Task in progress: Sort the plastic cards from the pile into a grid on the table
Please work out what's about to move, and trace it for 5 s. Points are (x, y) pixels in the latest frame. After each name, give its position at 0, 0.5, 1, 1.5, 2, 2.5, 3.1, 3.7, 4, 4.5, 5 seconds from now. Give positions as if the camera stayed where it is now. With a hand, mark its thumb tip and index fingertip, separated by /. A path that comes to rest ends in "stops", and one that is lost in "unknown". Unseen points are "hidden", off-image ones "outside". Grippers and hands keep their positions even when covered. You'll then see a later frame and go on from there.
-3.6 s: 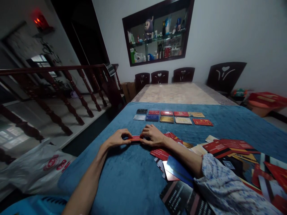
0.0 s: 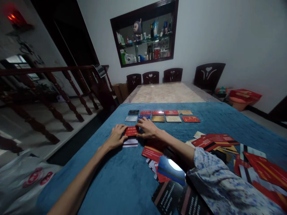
red card with pale lettering: (131, 131) (141, 124) (151, 115) (157, 111) (158, 111) (159, 112) stops
left hand: (126, 136)/(129, 128) (135, 128)/(139, 122) (146, 120)/(148, 116) (152, 115)/(153, 112) (153, 114)/(154, 113) (153, 115)/(154, 115) (152, 115)/(154, 115) (150, 112)/(153, 110) (147, 116)/(149, 118) (135, 127)/(138, 128) (123, 136)/(126, 137)
right hand: (137, 136)/(136, 128) (146, 129)/(147, 124) (155, 121)/(156, 117) (161, 115)/(161, 112) (163, 114)/(162, 112) (163, 115)/(163, 113) (163, 115)/(162, 114) (162, 112)/(160, 111) (159, 113)/(158, 114) (145, 123)/(144, 124) (138, 136)/(137, 136)

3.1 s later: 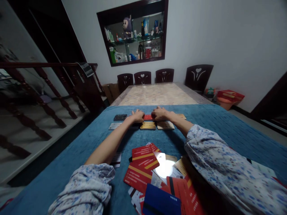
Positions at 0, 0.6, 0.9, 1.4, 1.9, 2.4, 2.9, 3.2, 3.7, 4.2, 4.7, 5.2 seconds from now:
pale lavender card: (116, 161) (116, 161) (116, 161) (116, 161) (116, 161) (111, 159) (111, 159) (109, 158) (111, 149) (113, 147) stops
left hand: (141, 121)/(144, 120) (139, 117)/(143, 115) (134, 123)/(137, 125) (119, 138)/(123, 140) (102, 152)/(106, 153) (102, 170)/(109, 158) (101, 169)/(108, 159) (100, 163)/(107, 158) (100, 155)/(106, 153) (105, 152)/(109, 142) (105, 154)/(110, 144) (106, 155)/(112, 142)
right hand: (154, 120)/(153, 118) (153, 117)/(151, 116) (148, 119)/(148, 120) (131, 133)/(130, 135) (121, 151)/(120, 151) (116, 168)/(119, 157) (118, 166)/(119, 158) (116, 158)/(118, 157) (118, 149)/(118, 149) (122, 148)/(117, 143) (124, 151)/(118, 143) (123, 153)/(120, 144)

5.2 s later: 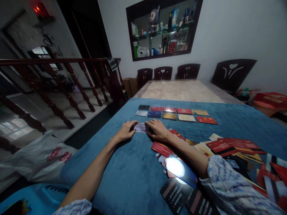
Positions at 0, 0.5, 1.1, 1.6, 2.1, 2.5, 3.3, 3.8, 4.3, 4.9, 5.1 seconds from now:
pale lavender card: (140, 127) (141, 127) (140, 128) (141, 127) (139, 120) (139, 115) (141, 112) stops
left hand: (134, 131)/(138, 123) (135, 132)/(138, 123) (135, 132)/(139, 125) (135, 130)/(140, 124) (134, 124)/(138, 118) (134, 119)/(138, 113) (136, 116)/(140, 113) (135, 115)/(139, 114) (135, 116)/(140, 111) (136, 117)/(140, 114) (138, 120)/(143, 116)
right hand: (148, 132)/(145, 125) (146, 134)/(145, 125) (145, 134)/(145, 126) (145, 133)/(146, 126) (143, 126)/(145, 120) (143, 120)/(145, 116) (146, 116)/(146, 114) (146, 116)/(145, 113) (146, 116)/(147, 113) (151, 112)/(151, 112) (156, 115)/(156, 116)

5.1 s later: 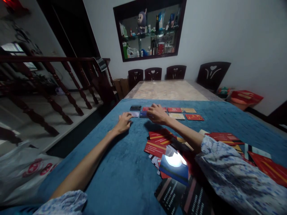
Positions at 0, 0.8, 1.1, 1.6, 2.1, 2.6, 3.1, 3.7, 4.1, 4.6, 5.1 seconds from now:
red card with gold stripe: (157, 136) (157, 136) (156, 136) (154, 135) (152, 130) (151, 127) stops
left hand: (130, 122)/(135, 118) (153, 132)/(156, 133) (153, 134)/(156, 135) (154, 136)/(155, 135) (147, 132)/(151, 132) (144, 129)/(148, 126) (144, 131)/(148, 124) (145, 131)/(149, 122) stops
right hand: (148, 115)/(148, 116) (161, 130)/(161, 130) (160, 134)/(159, 134) (159, 137)/(159, 134) (157, 129)/(157, 132) (160, 127)/(154, 123) (160, 128)/(154, 122) (159, 128)/(153, 120) (158, 128)/(154, 118) (158, 130)/(154, 119) (158, 131)/(154, 120)

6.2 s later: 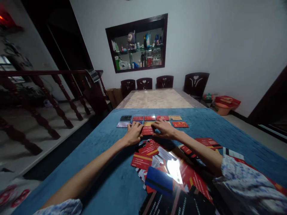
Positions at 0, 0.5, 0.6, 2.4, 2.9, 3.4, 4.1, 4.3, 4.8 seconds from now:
red card with gold stripe: (148, 130) (150, 120) (150, 119) (151, 117) stops
left hand: (140, 136)/(145, 129) (142, 126)/(147, 120) (142, 125)/(146, 120) unknown
right hand: (153, 135)/(153, 129) (154, 126)/(154, 122) (154, 125)/(154, 121) (155, 121)/(154, 119) (155, 119)/(153, 117) (159, 120)/(156, 118) (177, 124)/(176, 125) (184, 127)/(182, 129) (196, 142)/(192, 141)

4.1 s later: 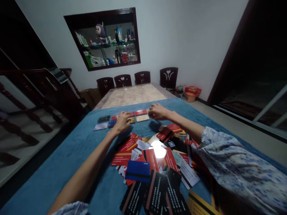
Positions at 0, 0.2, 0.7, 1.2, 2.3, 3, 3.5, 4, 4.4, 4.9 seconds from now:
red card with black stripe: (165, 134) (165, 134) (164, 135) (164, 133) (158, 128) (158, 127) (157, 125) (157, 125) (158, 127) (155, 129)
left hand: (130, 120)/(134, 118) (136, 122)/(140, 121) (155, 133)/(159, 133) (160, 137)/(159, 141) (150, 130)/(155, 125) (148, 129)/(153, 124) (150, 130)/(153, 123) (151, 131)/(154, 122) (151, 132)/(153, 124) (149, 134)/(152, 128)
right hand: (152, 116)/(152, 118) (158, 119)/(157, 121) (168, 129)/(165, 129) (168, 135)/(163, 133) (167, 129)/(160, 123) (167, 130)/(159, 123) (164, 129)/(159, 119) (162, 130)/(160, 119) (163, 131)/(159, 122) (161, 133)/(158, 125)

